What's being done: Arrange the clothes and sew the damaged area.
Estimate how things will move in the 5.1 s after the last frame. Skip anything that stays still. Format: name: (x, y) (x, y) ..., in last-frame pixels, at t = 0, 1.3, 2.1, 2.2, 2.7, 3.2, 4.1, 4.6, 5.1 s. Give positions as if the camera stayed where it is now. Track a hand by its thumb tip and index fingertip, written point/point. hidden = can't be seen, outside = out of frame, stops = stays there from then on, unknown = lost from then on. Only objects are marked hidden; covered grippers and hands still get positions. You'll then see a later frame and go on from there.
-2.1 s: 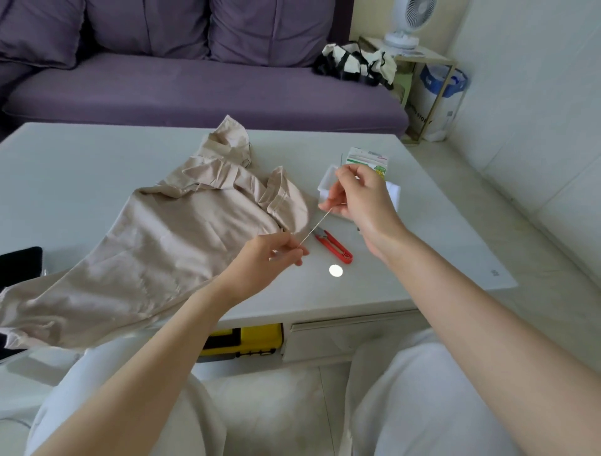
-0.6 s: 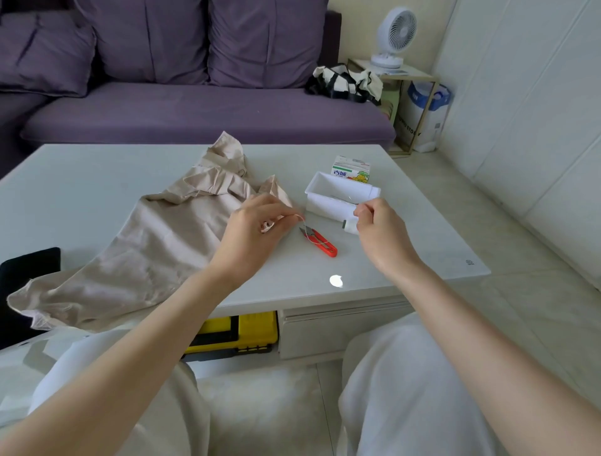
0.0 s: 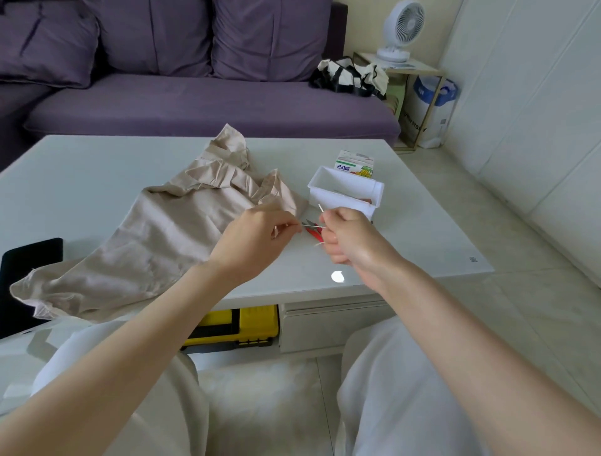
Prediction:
sewing needle with white thread: (317, 224) (337, 233) (291, 244) (294, 243) (311, 229) (323, 213) (322, 258) (277, 224) (281, 228)
left hand: (295, 224)/(297, 231) (310, 264)/(309, 269) (269, 258)/(267, 250) (258, 236)/(258, 222) (268, 227)/(270, 227) (275, 224)/(278, 217) (274, 277)/(298, 260) (267, 245)/(251, 232) (259, 226)/(249, 217)
right hand: (327, 213)/(324, 224) (347, 220)/(337, 221) (299, 246)/(294, 244) (300, 239)/(299, 241) (320, 222)/(317, 227) (328, 204)/(329, 209) (330, 240)/(323, 248) (277, 223)/(270, 231) (278, 215)/(273, 223)

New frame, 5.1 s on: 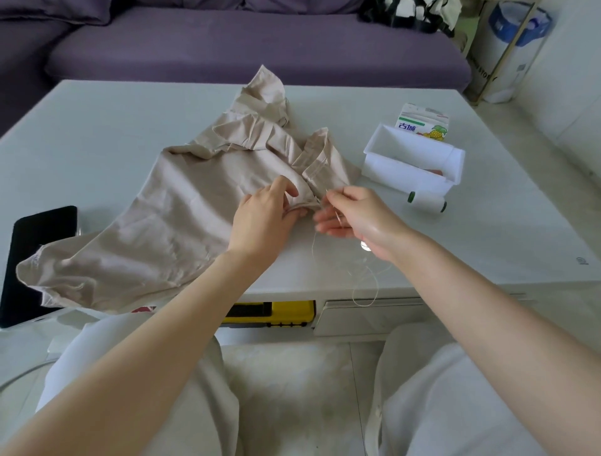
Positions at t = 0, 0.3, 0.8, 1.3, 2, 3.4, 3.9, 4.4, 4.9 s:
sewing needle with white thread: (331, 209) (333, 202) (322, 206) (315, 207) (314, 207) (303, 211) (304, 209) (317, 244) (336, 242)
left hand: (302, 203)/(290, 191) (301, 208)/(295, 209) (297, 212)/(295, 213) (295, 211)/(299, 211) (299, 209)/(303, 208) (296, 206)/(303, 207) (301, 201)/(302, 208) (287, 200)/(287, 201) (293, 203)/(291, 208)
right hand: (327, 191)/(321, 201) (340, 193)/(327, 196) (330, 199)/(322, 202) (337, 204)/(315, 204) (337, 207)/(311, 202) (328, 215)/(312, 212) (309, 207)/(308, 215) (314, 265)/(312, 267) (345, 243)/(345, 254)

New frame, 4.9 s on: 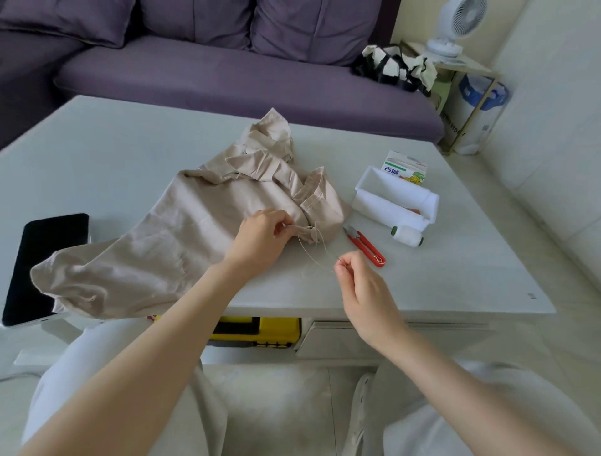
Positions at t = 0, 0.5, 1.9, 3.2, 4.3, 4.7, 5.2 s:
sewing needle with white thread: (331, 263) (294, 232) (290, 258) (298, 306) (324, 291) (324, 309) (307, 225)
left hand: (293, 226)/(290, 231) (286, 222)/(288, 225) (283, 211)/(283, 215) (284, 215)/(287, 220) (283, 214)/(285, 219) (285, 219)/(286, 223) (288, 226)/(287, 227)
right hand: (339, 265)/(338, 274) (289, 227)/(292, 232) (284, 259)/(286, 270) (296, 316)/(297, 320) (322, 299)/(324, 304) (322, 322)/(324, 326) (318, 224)/(305, 230)

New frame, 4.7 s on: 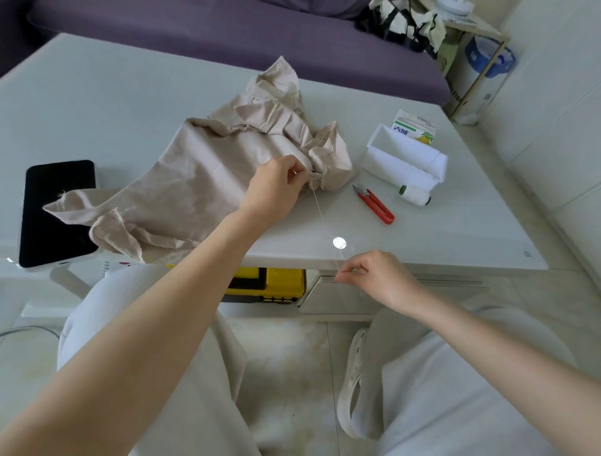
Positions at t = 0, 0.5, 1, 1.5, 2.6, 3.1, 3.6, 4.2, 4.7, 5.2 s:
beige garment: (211, 171) (211, 173) (218, 170) (224, 171) (228, 170) (227, 171) (230, 172) stops
sewing needle with white thread: (336, 261) (325, 178) (319, 167) (341, 168) (330, 186) (315, 200) (314, 204) (315, 198) (313, 192) (313, 185)
left hand: (301, 172)/(302, 177) (304, 179)/(302, 180) (303, 187)/(301, 184) (297, 182)/(297, 190) (298, 186)/(296, 201) (301, 185)/(301, 192) (302, 186)/(301, 190) (310, 192)/(312, 192) stops
right hand: (335, 273)/(336, 277) (337, 176)/(322, 183) (325, 166)/(314, 176) (346, 172)/(331, 179) (334, 175)/(334, 191) (329, 203)/(319, 207) (323, 203)/(316, 210) (319, 194)/(309, 200) (319, 199)/(311, 204) (317, 201)/(311, 204)

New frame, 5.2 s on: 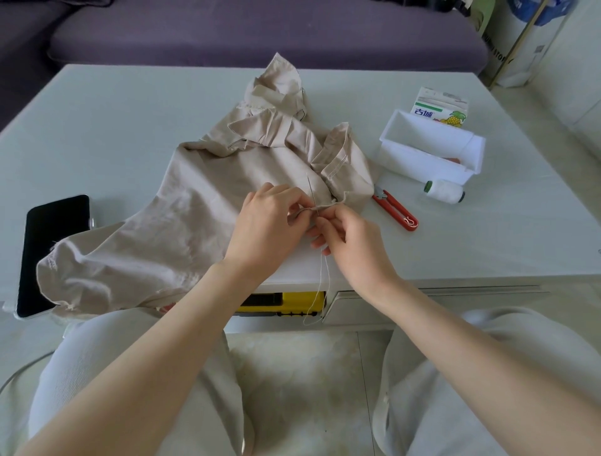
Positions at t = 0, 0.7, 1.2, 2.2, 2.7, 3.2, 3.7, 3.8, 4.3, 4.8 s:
beige garment: (208, 201) (198, 203) (184, 207) (213, 220) stops
sewing needle with white thread: (313, 199) (321, 207) (303, 199) (433, 222) (384, 222) (403, 230) (449, 233) (425, 225) (370, 242) (416, 237)
left hand: (310, 208)/(311, 208) (302, 206)/(308, 205) (291, 210)/(292, 207) (399, 240)/(414, 260) (349, 239)/(356, 260) (360, 257)/(370, 275) (373, 243)/(391, 263) (363, 248)/(378, 269) (344, 251)/(342, 271) (341, 243)/(344, 252)
right hand: (319, 218)/(312, 222) (321, 184)/(337, 221) (304, 184)/(296, 192) (432, 208)/(419, 215) (383, 220)/(358, 239) (413, 227)/(392, 241) (446, 230)/(421, 237) (440, 220)/(415, 235) (382, 234)/(363, 248) (429, 232)/(406, 241)

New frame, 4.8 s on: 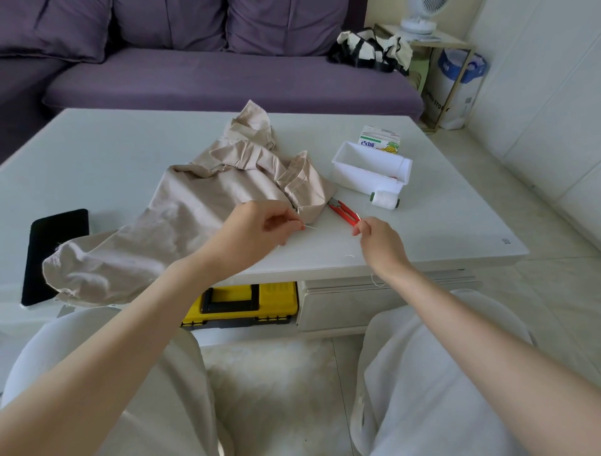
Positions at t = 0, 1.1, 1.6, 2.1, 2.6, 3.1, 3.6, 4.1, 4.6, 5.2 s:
sewing needle with white thread: (355, 224) (354, 212) (340, 210) (331, 215) (325, 224) (308, 220) (300, 214) (301, 216) (293, 204) (292, 215)
left hand: (296, 224)/(299, 231) (265, 211)/(269, 214) (305, 237)/(304, 246) (286, 227)/(284, 235) (301, 261)/(301, 260) (272, 234)/(263, 213) (246, 225)/(257, 212) (276, 226)/(268, 219) (266, 232)/(268, 226) (266, 229)/(266, 230)
right hand: (370, 225)/(354, 234) (368, 202)/(355, 212) (345, 216)/(332, 227) (340, 212)/(327, 223) (328, 223)/(318, 236) (308, 217)/(302, 199) (307, 203)/(301, 205) (309, 207)/(303, 208) (303, 197)/(288, 188) (300, 211)/(292, 214)

